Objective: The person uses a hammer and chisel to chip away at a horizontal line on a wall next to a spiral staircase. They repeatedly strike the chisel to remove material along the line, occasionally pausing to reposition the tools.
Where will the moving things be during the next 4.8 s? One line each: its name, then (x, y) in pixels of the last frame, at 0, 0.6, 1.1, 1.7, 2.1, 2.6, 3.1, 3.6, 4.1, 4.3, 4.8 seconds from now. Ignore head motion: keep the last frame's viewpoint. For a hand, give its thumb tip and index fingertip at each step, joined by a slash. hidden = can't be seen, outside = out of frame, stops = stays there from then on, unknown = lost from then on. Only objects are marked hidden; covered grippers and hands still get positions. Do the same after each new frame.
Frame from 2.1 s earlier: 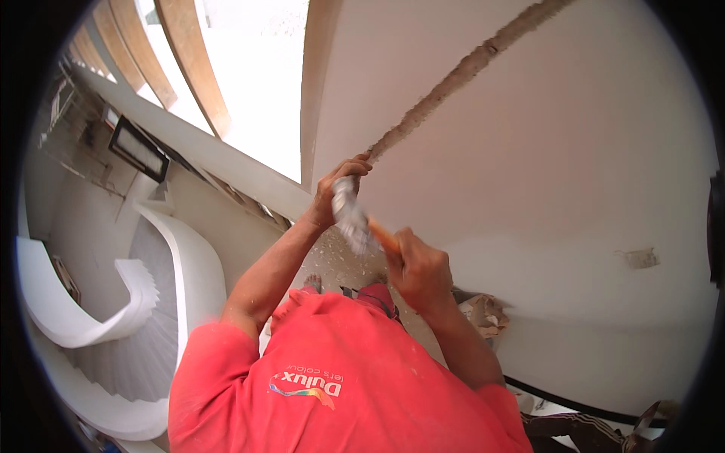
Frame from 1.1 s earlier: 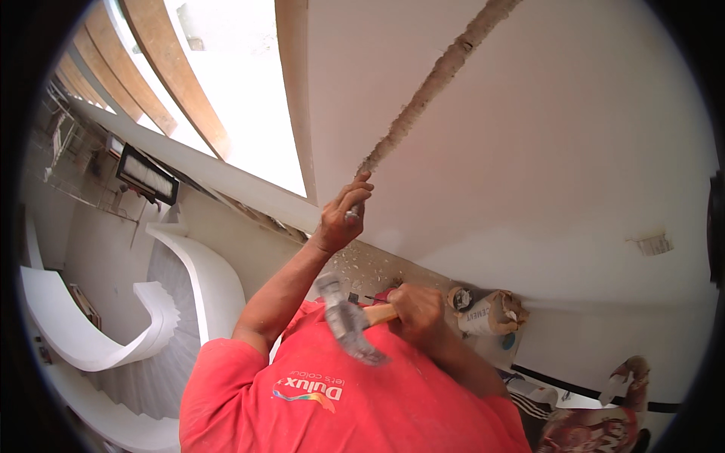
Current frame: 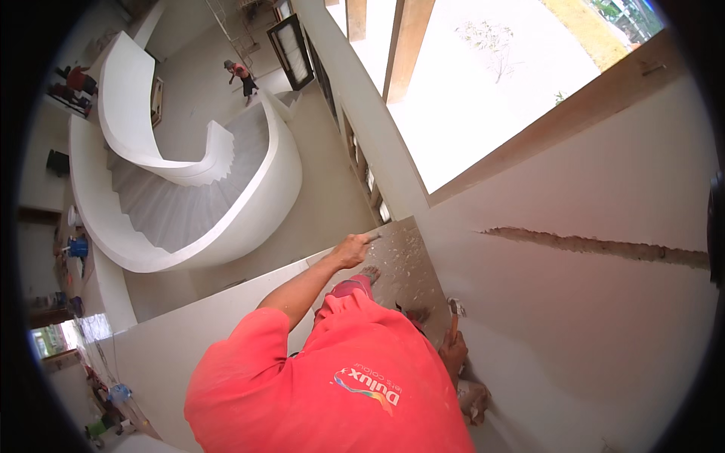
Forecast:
claw hammer with wooden handle: (454, 325) (444, 341) (445, 338) (443, 354) (440, 357) (446, 367) (412, 373) (433, 361) (444, 355) (443, 354) (443, 363)
pointed steel chisel: (367, 241) (304, 282) (326, 309) (343, 302) (339, 300) (321, 282) (335, 287) (318, 294) (302, 319) (304, 321) (324, 317)
left hand: (369, 247)/(369, 245) (312, 289)/(310, 293) (337, 307)/(332, 311) (357, 295)/(353, 301) (354, 297)/(347, 301) (343, 274)/(335, 280) (354, 283)/(346, 287) (331, 292)/(325, 296) (321, 306)/(317, 312) (324, 309)/(320, 314) (340, 305)/(337, 311)
right hand: (449, 331)/(450, 336) (440, 346)/(440, 357) (445, 343)/(443, 353) (441, 359)/(437, 369) (439, 362)/(432, 372) (443, 367)/(433, 375) (412, 371)/(400, 379) (431, 362)/(421, 371) (442, 357)/(434, 368) (442, 355)/(434, 366) (440, 368)/(437, 378)

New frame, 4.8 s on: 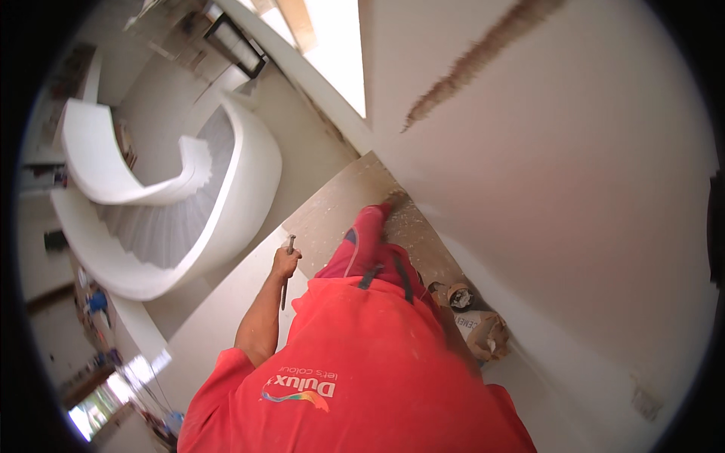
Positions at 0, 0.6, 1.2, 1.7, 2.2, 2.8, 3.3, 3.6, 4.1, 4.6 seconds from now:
claw hammer with wooden handle: (435, 293) (432, 289) (394, 296) (410, 303) (428, 310) (447, 314) (435, 298) (426, 286) (405, 260) (360, 260)
pointed steel chisel: (287, 270) (275, 327) (265, 351) (269, 331) (280, 348) (304, 332) (305, 294) (300, 272) (304, 306) (357, 273)
left hand: (298, 254)/(298, 261) (280, 309)/(282, 314) (268, 340)/(270, 344) (272, 330)/(275, 333) (283, 334)/(283, 338) (310, 316)/(310, 321) (316, 293)/(314, 296) (307, 274)/(309, 280) (310, 302)/(313, 306) (361, 281)/(365, 270)
right hand: (432, 299)/(434, 311) (426, 290)/(433, 298) (389, 302)/(397, 308) (401, 306)/(412, 311) (424, 316)/(430, 325) (442, 318)/(444, 323) (434, 313)/(440, 317) (433, 279)/(442, 283) (400, 274)/(409, 277) (346, 286)/(349, 277)

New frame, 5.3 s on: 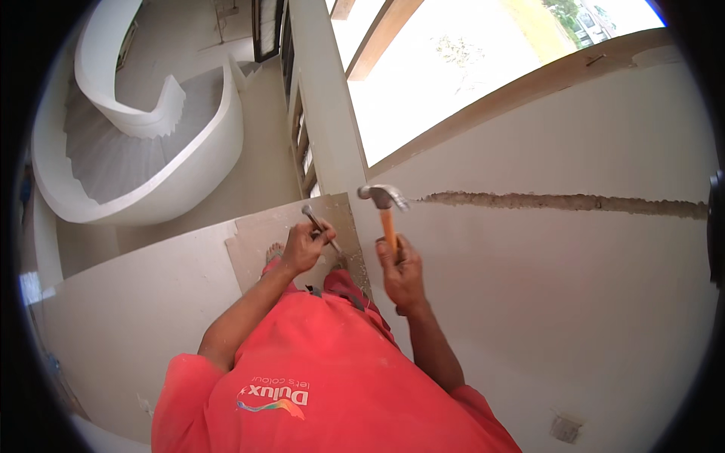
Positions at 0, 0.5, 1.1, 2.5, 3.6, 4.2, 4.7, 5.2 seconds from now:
claw hammer with wooden handle: (387, 224) (390, 128) (357, 190) (327, 181) (353, 186) (341, 182) (334, 176) (336, 175)
pointed steel chisel: (322, 230) (382, 189) (389, 193) (393, 195) (396, 192) (390, 194) stops
left hand: (333, 236)/(332, 237) (387, 183)/(388, 184) (393, 189)/(395, 189) stops
right hand: (372, 248)/(377, 248) (410, 144)/(425, 143) (379, 187)/(396, 176) (354, 169)/(350, 168) (364, 180)/(378, 171) (361, 181)/(375, 169) (355, 173)/(370, 161) (360, 169)/(371, 160)

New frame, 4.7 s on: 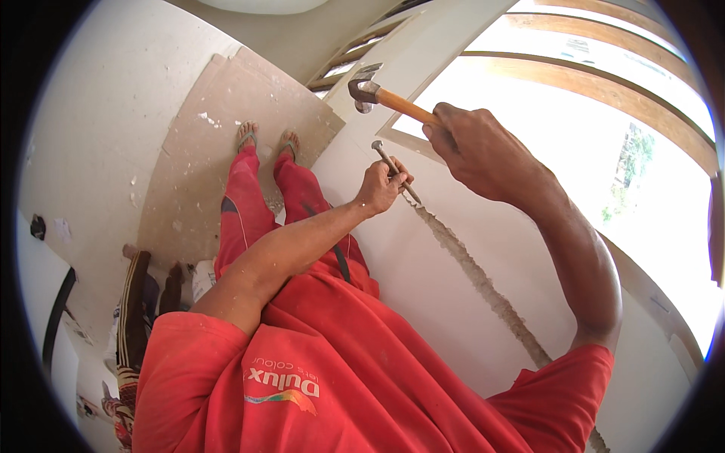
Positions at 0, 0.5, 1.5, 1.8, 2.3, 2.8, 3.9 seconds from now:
claw hammer with wooden handle: (408, 109) (414, 111) (394, 56) (389, 37) (403, 98) (414, 75) (430, 10)
right hand: (432, 132)/(454, 141) (443, 136)/(460, 142) (423, 106)/(428, 103) (420, 95)/(423, 93) (438, 130)/(425, 117) (440, 104)/(448, 107) (429, 75)/(427, 65)

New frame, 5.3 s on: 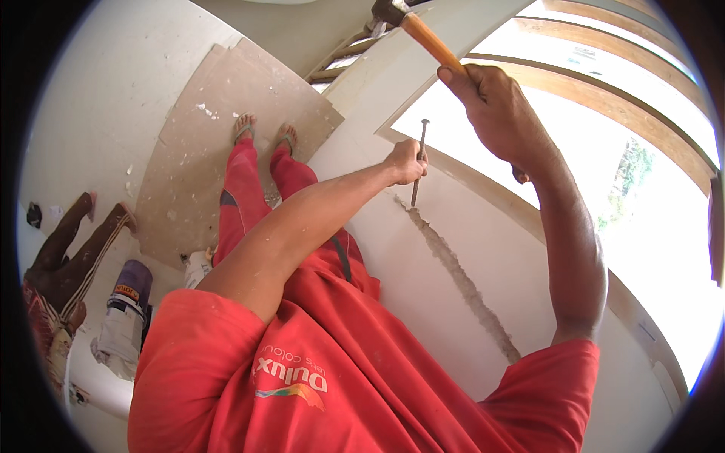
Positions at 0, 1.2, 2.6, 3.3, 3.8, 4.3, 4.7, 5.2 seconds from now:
claw hammer with wooden handle: (435, 46) (411, 86) (411, 144) (452, 17) (438, 39) (412, 67) (404, 62) (391, 19)
pointed steel chisel: (419, 163) (401, 171) (395, 179) (396, 176) (414, 161) (398, 167) (398, 170) (395, 172)
left hand: (423, 163)/(423, 165) (406, 174)/(408, 177) (404, 185)/(405, 187) (405, 181)/(405, 183) (418, 164)/(418, 165) (403, 170)/(404, 171) (404, 174)/(405, 176) (402, 176)/(403, 179)
right hand: (447, 75)/(468, 108) (423, 113)/(438, 131) (429, 165)/(447, 167) (437, 88)/(443, 102) (441, 79)/(448, 98) (427, 99)/(434, 120) (423, 97)/(435, 116) (412, 81)/(421, 90)

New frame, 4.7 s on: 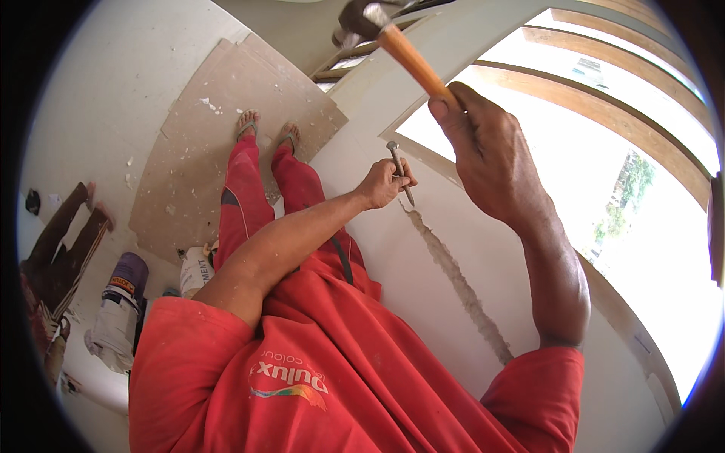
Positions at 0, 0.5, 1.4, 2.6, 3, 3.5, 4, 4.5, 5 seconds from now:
claw hammer with wooden handle: (419, 68) (408, 23) (434, 25) (388, 66) (342, 137) (329, 154) (320, 149) (322, 146) (322, 142)
pointed steel chisel: (402, 174) (399, 176) (400, 177) (326, 116) (159, 141) (184, 207) (189, 197) (194, 187) (193, 158)
left hand: (408, 179)/(409, 181) (406, 181)/(407, 184) (407, 183)/(407, 185) (331, 111)/(327, 115) (168, 139)/(168, 140) (183, 175)/(183, 177) (183, 159)/(184, 161) (183, 152)/(184, 155) (181, 143)/(182, 147)
right hand: (437, 105)/(447, 124) (427, 88)/(434, 97) (433, 101)/(436, 101) (386, 96)/(394, 117) (335, 148)/(343, 161) (322, 169)/(329, 162) (313, 161)/(322, 140) (315, 159)/(326, 142) (311, 156)/(323, 142)

